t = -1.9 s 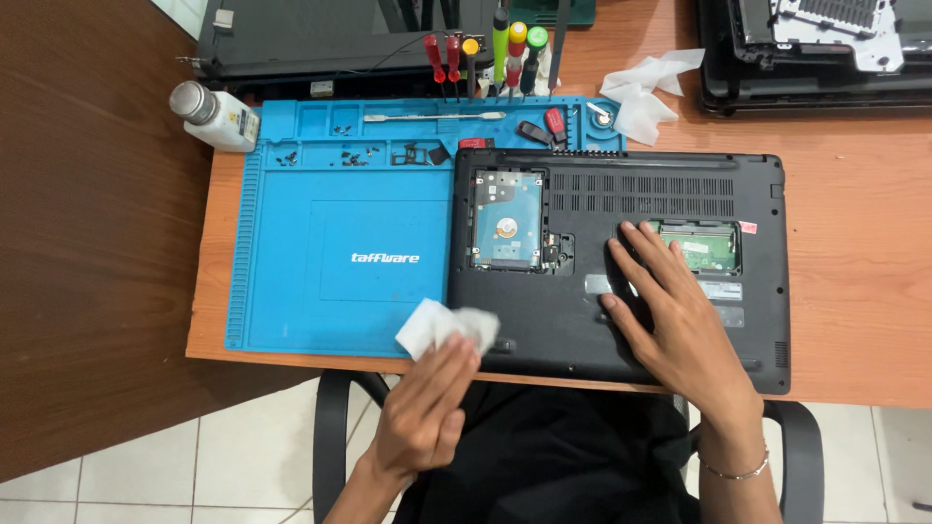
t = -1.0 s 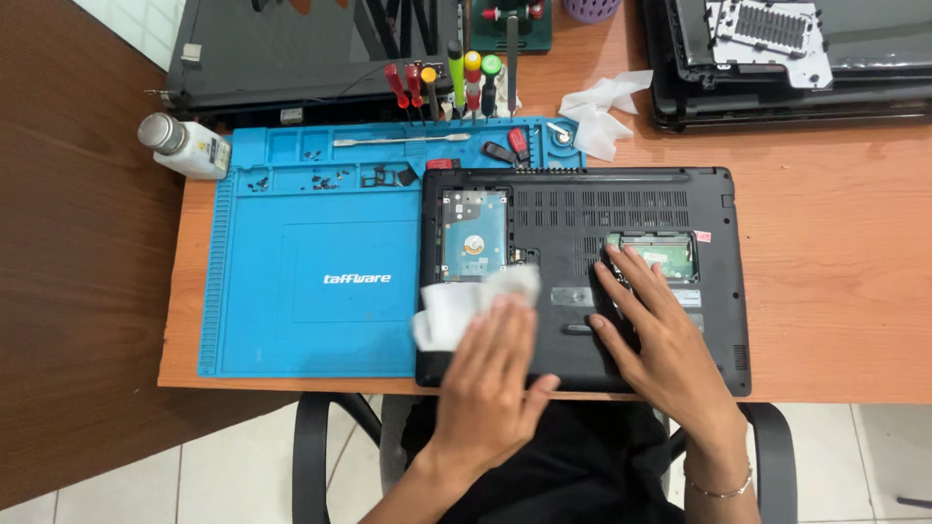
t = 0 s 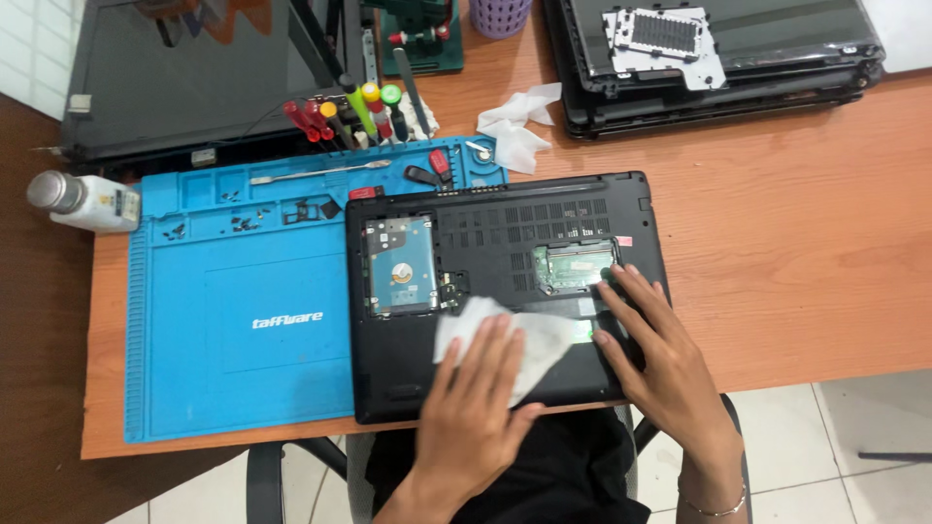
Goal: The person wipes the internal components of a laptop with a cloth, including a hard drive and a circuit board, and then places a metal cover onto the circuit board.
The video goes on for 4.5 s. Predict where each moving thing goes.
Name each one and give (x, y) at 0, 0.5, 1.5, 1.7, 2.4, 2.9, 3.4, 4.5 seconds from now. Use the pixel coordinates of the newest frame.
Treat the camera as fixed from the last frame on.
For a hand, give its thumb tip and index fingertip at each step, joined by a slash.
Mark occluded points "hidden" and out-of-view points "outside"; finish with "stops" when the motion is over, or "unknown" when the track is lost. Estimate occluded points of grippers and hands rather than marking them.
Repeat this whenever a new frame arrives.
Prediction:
white cleaning cloth: (507, 344) (568, 323) (600, 336) (617, 326) (474, 351) (386, 338) (371, 299) (341, 241)
left hand: (541, 403)/(509, 330) (609, 396)/(582, 312) (633, 414)/(627, 331) (658, 414)/(656, 328) (501, 402)/(483, 341) (383, 371)/(370, 330) (357, 319)/(352, 292) (329, 245)/(330, 228)
right hand: (598, 336)/(599, 284) (655, 321)/(632, 279) (678, 316)/(652, 284) (682, 311)/(661, 278) (657, 311)/(654, 268) (643, 296)/(649, 250) (632, 280)/(659, 221) (626, 259)/(641, 208)

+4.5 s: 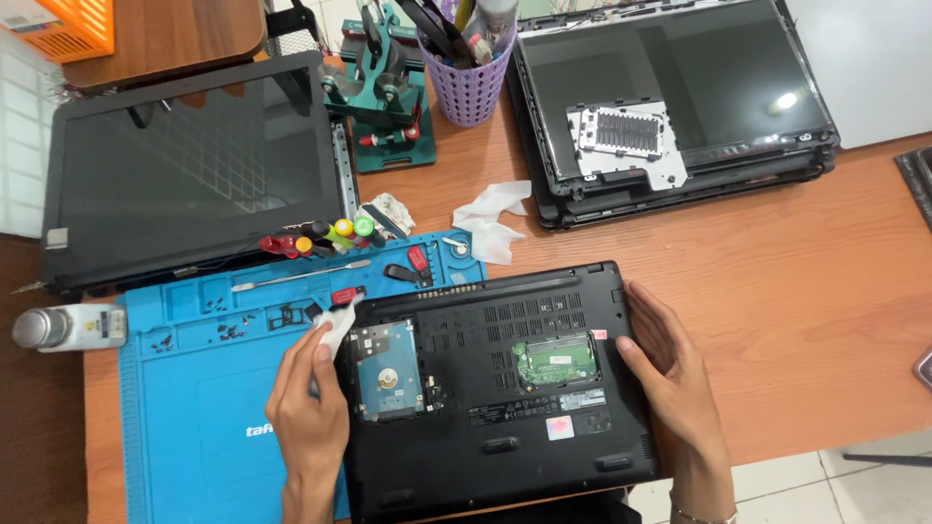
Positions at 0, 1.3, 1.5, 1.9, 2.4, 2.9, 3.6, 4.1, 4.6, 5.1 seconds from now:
white cleaning cloth: (335, 326) (278, 361) stops
small vented black and silver cover: (623, 132) (623, 132) (619, 139) (620, 141) (628, 121) (593, 199) (552, 313) (548, 345) (553, 356) (555, 358)
left hand: (322, 347)/(323, 325) (568, 191)/(566, 174) (580, 161)/(576, 125) (587, 156)/(581, 119) (583, 122)/(583, 98) (542, 197)/(541, 186) (507, 326)/(509, 310) (514, 347)/(515, 319) (515, 344)/(514, 334) (522, 364)/(514, 339)
right hand: (618, 342)/(631, 286) (647, 175)/(661, 135) (632, 181)/(651, 124) (634, 186)/(654, 131) (640, 159)/(662, 105) (629, 211)/(629, 192) (584, 330)/(569, 299) (579, 353)/(563, 322) (579, 365)/(567, 329) (572, 392)/(560, 329)

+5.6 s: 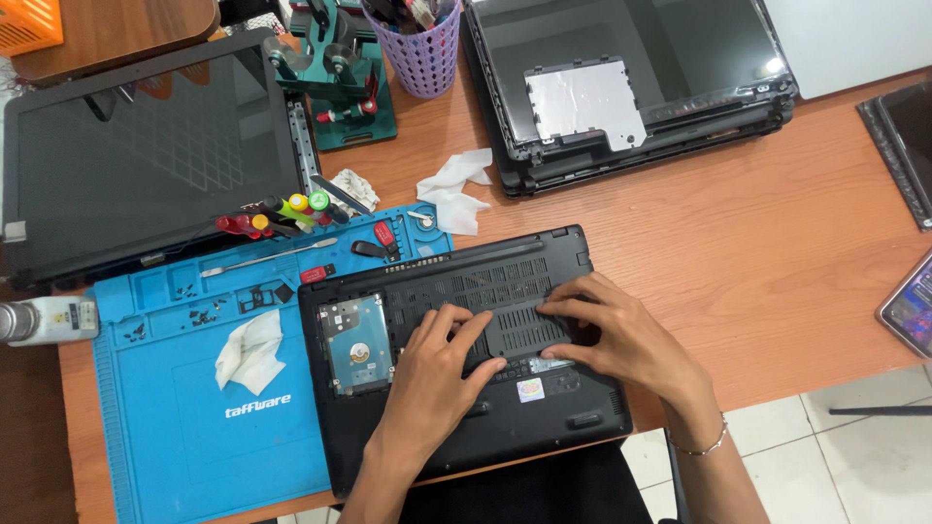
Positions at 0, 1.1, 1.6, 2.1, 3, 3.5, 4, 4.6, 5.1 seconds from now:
white cleaning cloth: (250, 352) (250, 352) (250, 352) (250, 352) (250, 352) (250, 352) (255, 352) (416, 334) (492, 353)
left hand: (501, 370)/(485, 318) (504, 358)/(489, 313) (502, 359)/(489, 314) (505, 362)/(489, 317) (505, 356)/(492, 319) (514, 378)/(504, 328) (278, 359)/(254, 330) (404, 352)/(413, 326) (484, 366)/(501, 344)
right hand: (548, 358)/(542, 311) (560, 349)/(560, 317) (559, 347)/(559, 309) (557, 348)/(558, 307) (560, 343)/(563, 308) (558, 345)/(561, 306) (554, 344)/(555, 302) (563, 342)/(559, 304) (564, 345)/(559, 302)

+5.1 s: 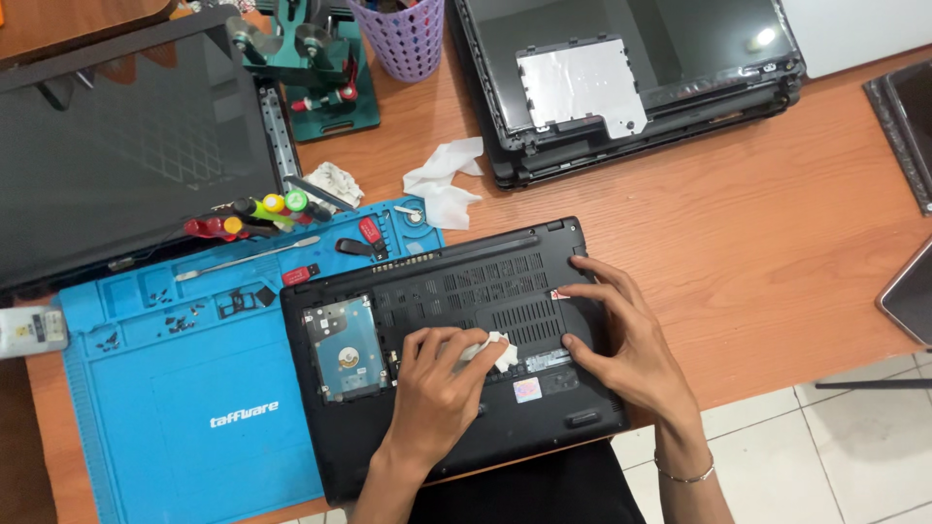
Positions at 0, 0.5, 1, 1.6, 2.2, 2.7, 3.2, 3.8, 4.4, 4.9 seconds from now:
white cleaning cloth: (489, 351) (489, 348) (497, 345) (538, 338) (538, 348) (546, 337) (544, 341) (542, 343) (481, 324) (475, 321)
left hand: (482, 366)/(500, 343) (480, 366)/(495, 340) (493, 373)/(508, 341) (554, 387)/(554, 342) (553, 387)/(554, 341) (558, 371)/(558, 326) (555, 377)/(561, 328) (563, 387)/(565, 330) (519, 394)/(509, 326) (514, 383)/(492, 319)
right hand: (565, 342)/(559, 298) (571, 335)/(565, 288) (566, 335)/(566, 284) (581, 326)/(571, 284) (584, 328)/(571, 286) (583, 329)/(573, 286) (583, 330)/(571, 286) (588, 323)/(573, 288) stops

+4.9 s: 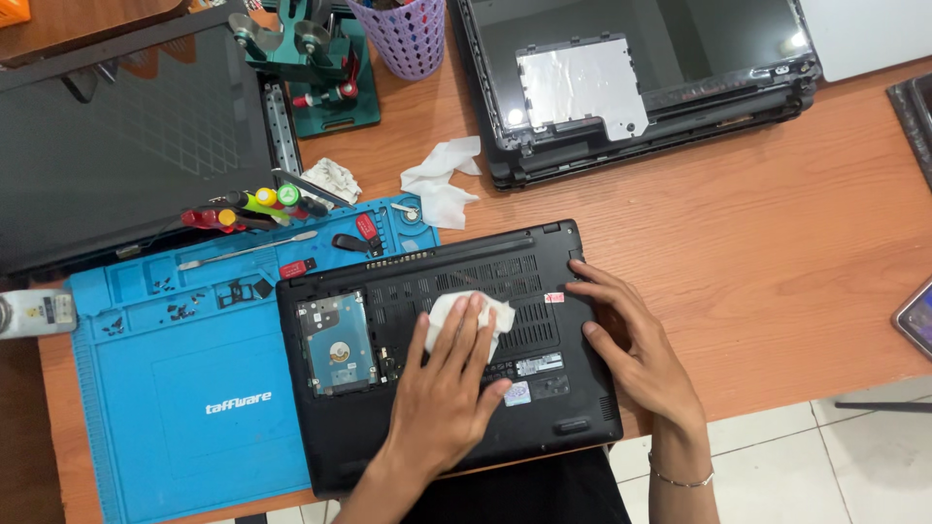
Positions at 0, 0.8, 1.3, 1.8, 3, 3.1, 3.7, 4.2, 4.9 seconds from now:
white cleaning cloth: (467, 323) (507, 342) (504, 366) (518, 327) (563, 370) (552, 354) (577, 397) (445, 389) (452, 352)
left hand: (506, 387)/(487, 322) (540, 398)/(527, 335) (531, 426)/(521, 362) (548, 395)/(532, 325) (572, 447)/(587, 372) (562, 429)/(575, 356) (584, 483)/(600, 402) (474, 458)/(472, 391) (502, 410)/(468, 340)
right hand: (586, 328)/(568, 292) (582, 328)/(568, 291) (585, 328)/(571, 290) (585, 330)/(572, 290) (612, 341)/(607, 261) (610, 342)/(606, 261) (604, 319)/(599, 268) (588, 324)/(594, 276) (532, 338)/(530, 292)

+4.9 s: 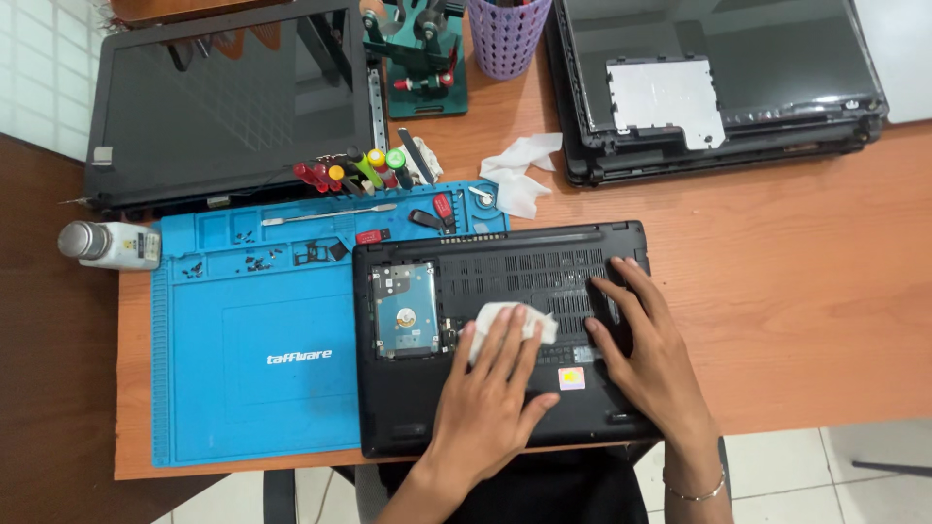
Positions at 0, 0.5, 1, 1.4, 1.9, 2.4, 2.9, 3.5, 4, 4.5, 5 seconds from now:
white cleaning cloth: (511, 329) (519, 293) (475, 307) (466, 290) (515, 246) (555, 237) (562, 230) (476, 296) (470, 290) (385, 329) (346, 325)
left hand: (555, 391)/(529, 319) (576, 354)/(529, 287) (538, 358)/(483, 295) (530, 335)/(476, 280) (553, 307)/(533, 245) (572, 299)/(573, 240) (576, 289)/(584, 232) (519, 349)/(496, 293) (511, 342)/(488, 291) (416, 367)/(402, 330) (380, 362)/(365, 325)
right hand: (591, 325)/(596, 279) (585, 326)/(593, 283) (590, 328)/(595, 288) (590, 327)/(595, 288) (588, 334)/(593, 285) (587, 335)/(594, 285) (584, 334)/(593, 284) (568, 329)/(573, 274) (562, 327)/(566, 272) (542, 327)/(545, 274) (507, 327)/(505, 272)

